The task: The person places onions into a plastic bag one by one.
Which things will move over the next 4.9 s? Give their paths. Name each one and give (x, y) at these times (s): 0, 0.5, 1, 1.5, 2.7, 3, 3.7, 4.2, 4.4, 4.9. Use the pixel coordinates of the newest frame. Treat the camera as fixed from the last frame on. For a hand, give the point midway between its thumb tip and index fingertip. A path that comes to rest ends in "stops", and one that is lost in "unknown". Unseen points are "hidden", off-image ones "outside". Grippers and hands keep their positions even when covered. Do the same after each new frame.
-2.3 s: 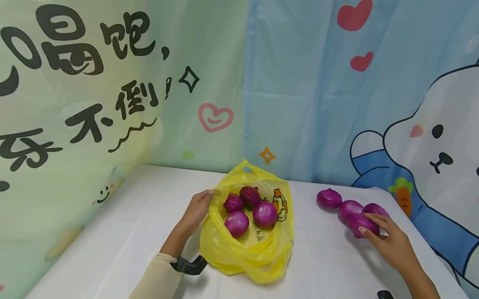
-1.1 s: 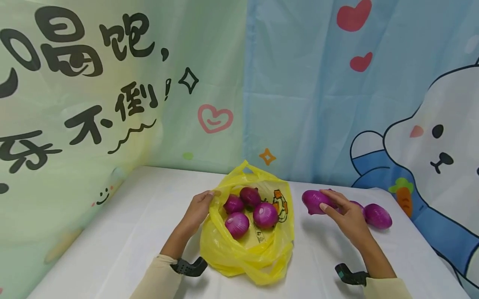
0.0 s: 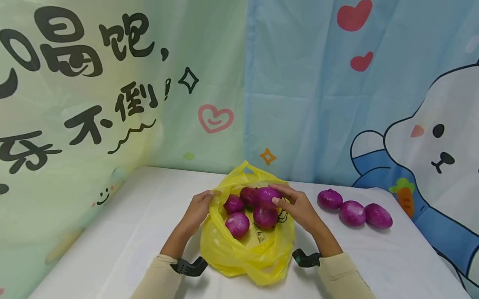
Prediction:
purple onion: (267, 199) (243, 202) (230, 205) (225, 214) (225, 222) stops
right hand: (276, 191) (251, 195) (238, 197) (231, 207) (254, 196) (274, 190) (318, 181) (329, 183) (324, 188) (320, 195)

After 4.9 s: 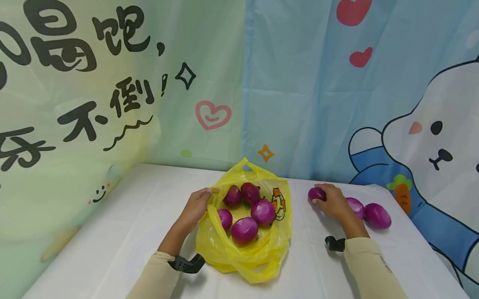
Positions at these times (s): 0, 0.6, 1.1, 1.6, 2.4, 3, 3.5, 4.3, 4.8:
purple onion: (319, 196) (316, 196) (310, 189) (305, 181) (278, 177) (257, 192) (244, 201) (238, 207) (237, 209)
right hand: (318, 192) (315, 191) (312, 185) (308, 178) (287, 173) (268, 185) (252, 194) (240, 202) (242, 202)

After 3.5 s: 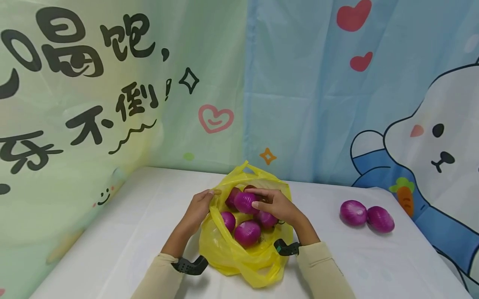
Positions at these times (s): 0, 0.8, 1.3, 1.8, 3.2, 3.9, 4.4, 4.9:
purple onion: (247, 203) (241, 209) (239, 212) stops
purple onion: (353, 213) (353, 213) (353, 213) (353, 213) (353, 213) (353, 213) (348, 215) (338, 211)
right hand: (254, 197) (243, 205) (244, 204) (250, 201) (349, 187) (354, 197) (349, 203) (336, 203)

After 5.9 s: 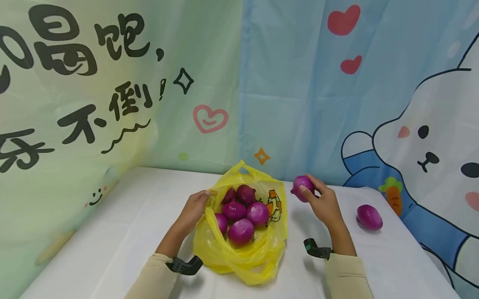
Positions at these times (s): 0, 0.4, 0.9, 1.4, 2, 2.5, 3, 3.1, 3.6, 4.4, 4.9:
purple onion: (303, 189) (278, 185) (253, 194) (244, 203) (242, 211) (242, 214) stops
right hand: (308, 179) (285, 177) (258, 186) (247, 197) (243, 207) (244, 209) (245, 208) (246, 206) (263, 194) (359, 195) (389, 206)

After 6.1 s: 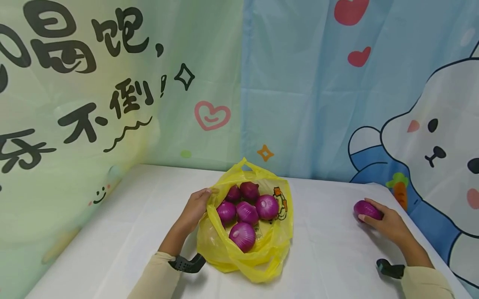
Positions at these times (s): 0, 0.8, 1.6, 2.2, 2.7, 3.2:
purple onion: (367, 212) (328, 189) (283, 180) (245, 195) stops
right hand: (365, 205) (329, 183) (287, 175) (249, 190) stops

